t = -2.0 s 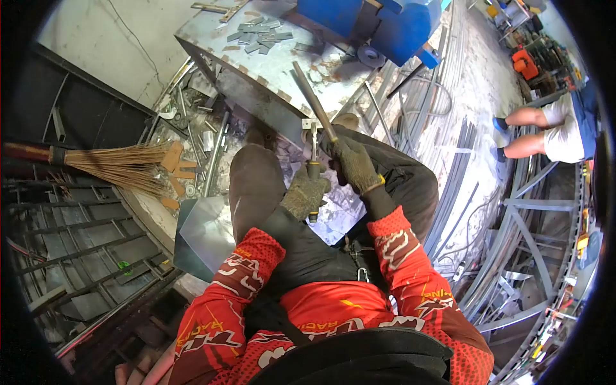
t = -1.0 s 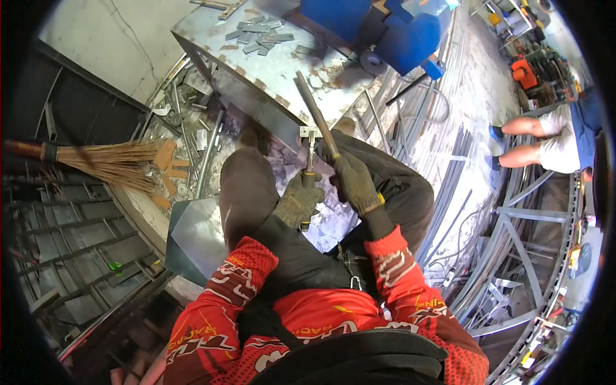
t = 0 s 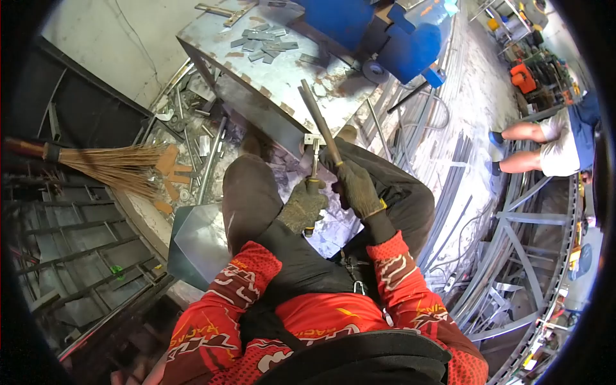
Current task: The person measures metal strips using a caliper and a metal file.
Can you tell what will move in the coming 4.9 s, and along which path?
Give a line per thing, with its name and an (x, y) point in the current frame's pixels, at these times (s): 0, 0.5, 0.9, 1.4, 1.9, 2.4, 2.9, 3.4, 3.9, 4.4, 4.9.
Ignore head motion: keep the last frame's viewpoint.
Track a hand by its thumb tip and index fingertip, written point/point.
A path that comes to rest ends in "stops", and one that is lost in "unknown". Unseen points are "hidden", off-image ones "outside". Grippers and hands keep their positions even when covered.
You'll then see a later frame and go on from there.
long metal file: (321, 125) (323, 130) (349, 159) (334, 143) (290, 23) (264, 39) (258, 32) (282, 15) (386, 141) (360, 145) (370, 143)
locking pliers: (313, 180) (312, 179) (309, 186) (318, 153) (292, 74) (270, 77) (272, 71) (285, 81) (367, 171) (352, 174) (347, 171)
left hand: (325, 201)/(321, 183) (325, 199)/(322, 183) (324, 202)/(320, 191) (319, 164)/(325, 164) (295, 115)/(300, 94) (283, 113)/(287, 102) (282, 109)/(285, 102) (282, 116)/(279, 112) (312, 98)/(307, 91) (303, 78)/(304, 69) (333, 179)/(318, 150)
right hand: (333, 171)/(338, 177) (340, 172)/(339, 180) (340, 206)/(344, 201) (317, 217)/(334, 199) (287, 93)/(303, 75) (265, 89)/(282, 83) (275, 72)/(277, 69) (302, 74)/(307, 70) (366, 203)/(370, 196) (356, 206)/(363, 194) (346, 211)/(354, 197)

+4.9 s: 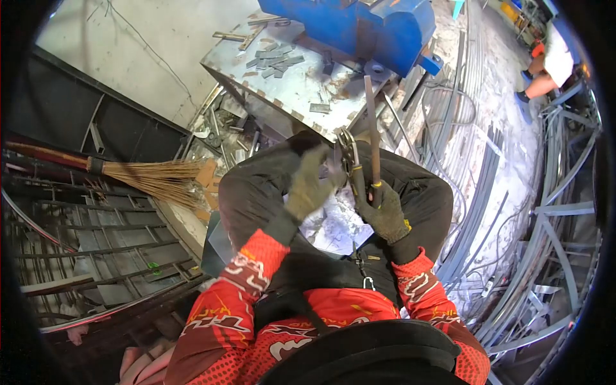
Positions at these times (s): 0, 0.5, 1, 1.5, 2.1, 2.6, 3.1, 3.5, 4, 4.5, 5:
long metal file: (373, 137) (317, 137) (341, 142) (351, 86) (285, 88) (288, 95) (290, 96) (290, 99) (289, 106) (301, 108) (369, 134)
locking pliers: (354, 166) (307, 178) (303, 171) (304, 167) (314, 170) (316, 173) (318, 173) (318, 175) (314, 166) stops
small flat metal strip: (320, 108) (320, 108) (320, 108) (320, 108) (312, 123) (314, 128) (314, 130) (313, 132) (315, 134) (317, 136) (321, 138)
left hand: (341, 173)/(327, 148) (315, 181)/(320, 182) (294, 169)/(313, 168) (311, 189)/(321, 183) (326, 195)/(324, 178) (330, 199)/(324, 179) (332, 200)/(324, 183) (331, 202)/(323, 182) (323, 193)/(323, 188) (323, 194)/(321, 189) (322, 191)/(320, 177)
right hand: (356, 204)/(364, 190) (310, 212)/(320, 201) (328, 198)/(338, 191) (341, 150)/(352, 143) (313, 125)/(319, 115) (321, 135)/(322, 116) (324, 137)/(324, 123) (324, 138)/(323, 124) (324, 136)/(325, 131) (325, 151)/(331, 140) (348, 181)/(357, 180)

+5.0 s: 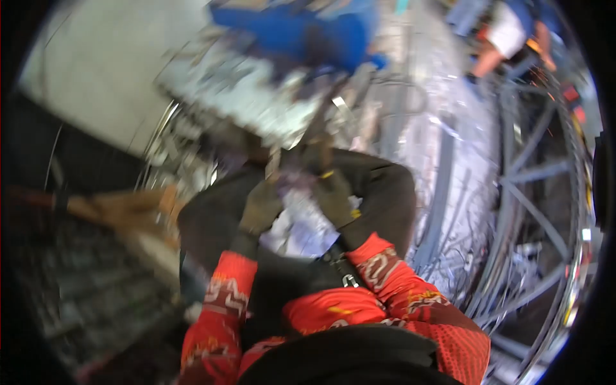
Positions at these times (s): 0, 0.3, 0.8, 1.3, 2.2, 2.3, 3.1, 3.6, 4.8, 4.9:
long metal file: (323, 135) (324, 128) (304, 163) (271, 125) (302, 159) (301, 158) (267, 128) (295, 153) (297, 158) (285, 143)
locking pliers: (271, 175) (252, 174) (255, 169) stops
small flat metal strip: (277, 146) (279, 147) (282, 148) (284, 148) (287, 150) (286, 150) (286, 149) (288, 151) stops
left hand: (285, 198)/(281, 185) (251, 194)/(254, 182) (251, 186)/(252, 177) (251, 181)/(254, 174) (248, 181)/(246, 174) (249, 182)/(246, 175) stops
right hand: (310, 183)/(318, 181) (317, 183)/(324, 181) (330, 209)/(333, 179) (303, 165)/(297, 145) (340, 198)/(328, 174) (341, 197)/(329, 174) (302, 163)/(295, 142) (328, 196)/(319, 170) (326, 208)/(322, 183) (315, 185)/(310, 164)

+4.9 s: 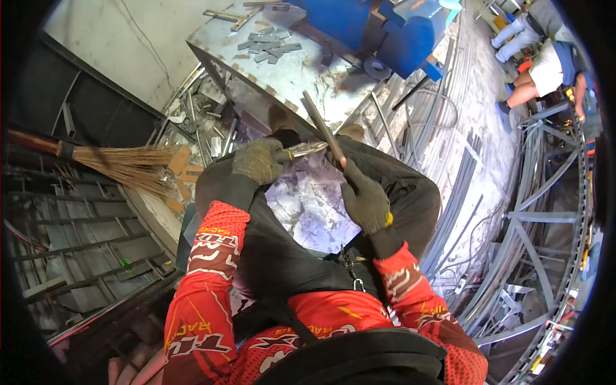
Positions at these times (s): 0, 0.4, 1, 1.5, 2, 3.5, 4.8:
long metal file: (325, 131) (333, 141) (338, 156) (332, 146) (325, 126) (322, 120) (358, 136)
small flat metal strip: (326, 144) (327, 143) (327, 144) (326, 145) (328, 145) (330, 144) (325, 131)
left hand: (281, 164)/(278, 154) (281, 163)/(276, 155) (282, 164)/(277, 155) (283, 164)/(278, 153) (283, 160)/(277, 151) (284, 164)/(279, 154) (292, 178)/(291, 165)
right hand: (348, 182)/(347, 159) (349, 196)/(352, 169) (355, 210)/(358, 182) (348, 202)/(350, 176) (345, 181)/(346, 155) (342, 173)/(343, 148) (363, 192)/(374, 167)

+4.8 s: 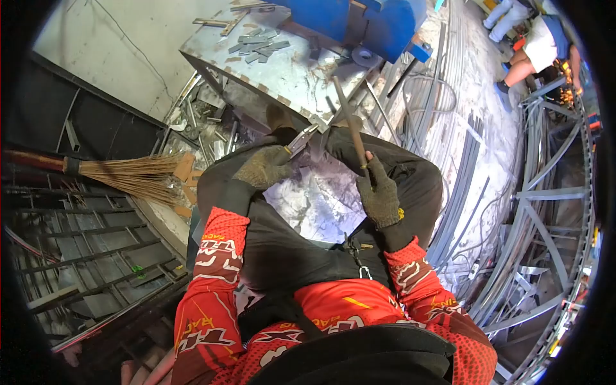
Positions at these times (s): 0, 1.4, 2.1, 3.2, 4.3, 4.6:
long metal file: (351, 123) (318, 108) (327, 128) (335, 138) (325, 137) (313, 98)
locking pliers: (291, 149) (303, 159) (306, 162) (303, 158) stops
left hand: (290, 170)/(289, 159) (307, 181)/(309, 167) (310, 187)/(310, 175) (308, 182)/(308, 174) stops
right hand: (361, 178)/(370, 153) (337, 154)/(338, 131) (344, 181)/(347, 153) (349, 190)/(353, 163) (344, 189)/(346, 161) (331, 140)/(330, 116)

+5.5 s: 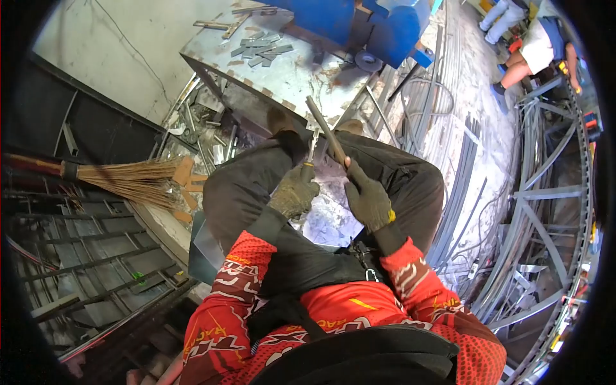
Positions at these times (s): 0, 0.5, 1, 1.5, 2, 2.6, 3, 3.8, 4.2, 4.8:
long metal file: (328, 133) (382, 113) (359, 108) (361, 108) (322, 118) (325, 110) (314, 112) (310, 105) (308, 109) (303, 109)
locking pliers: (308, 163) (312, 171) (315, 172) (313, 169) (307, 172) (308, 180) (285, 152) (286, 141) stops
small flat metal strip: (315, 126) (325, 123) (336, 132) (338, 128) (327, 132) (319, 135) (313, 137) (320, 132) stops
left hand: (311, 185)/(310, 178) (321, 197)/(330, 184) (316, 176)/(323, 172) (310, 157)/(317, 168) (293, 152)/(311, 169) (311, 169)/(315, 184) (284, 169)/(293, 153) (278, 160)/(283, 147) stops
right hand: (348, 183)/(350, 157) (380, 160)/(390, 136) (364, 159)/(374, 134) (363, 160)/(374, 135) (343, 173)/(347, 144) (320, 172)/(337, 139) (325, 168)/(337, 136) (336, 151)/(333, 123) (338, 159)/(334, 131) (338, 150)/(332, 124)

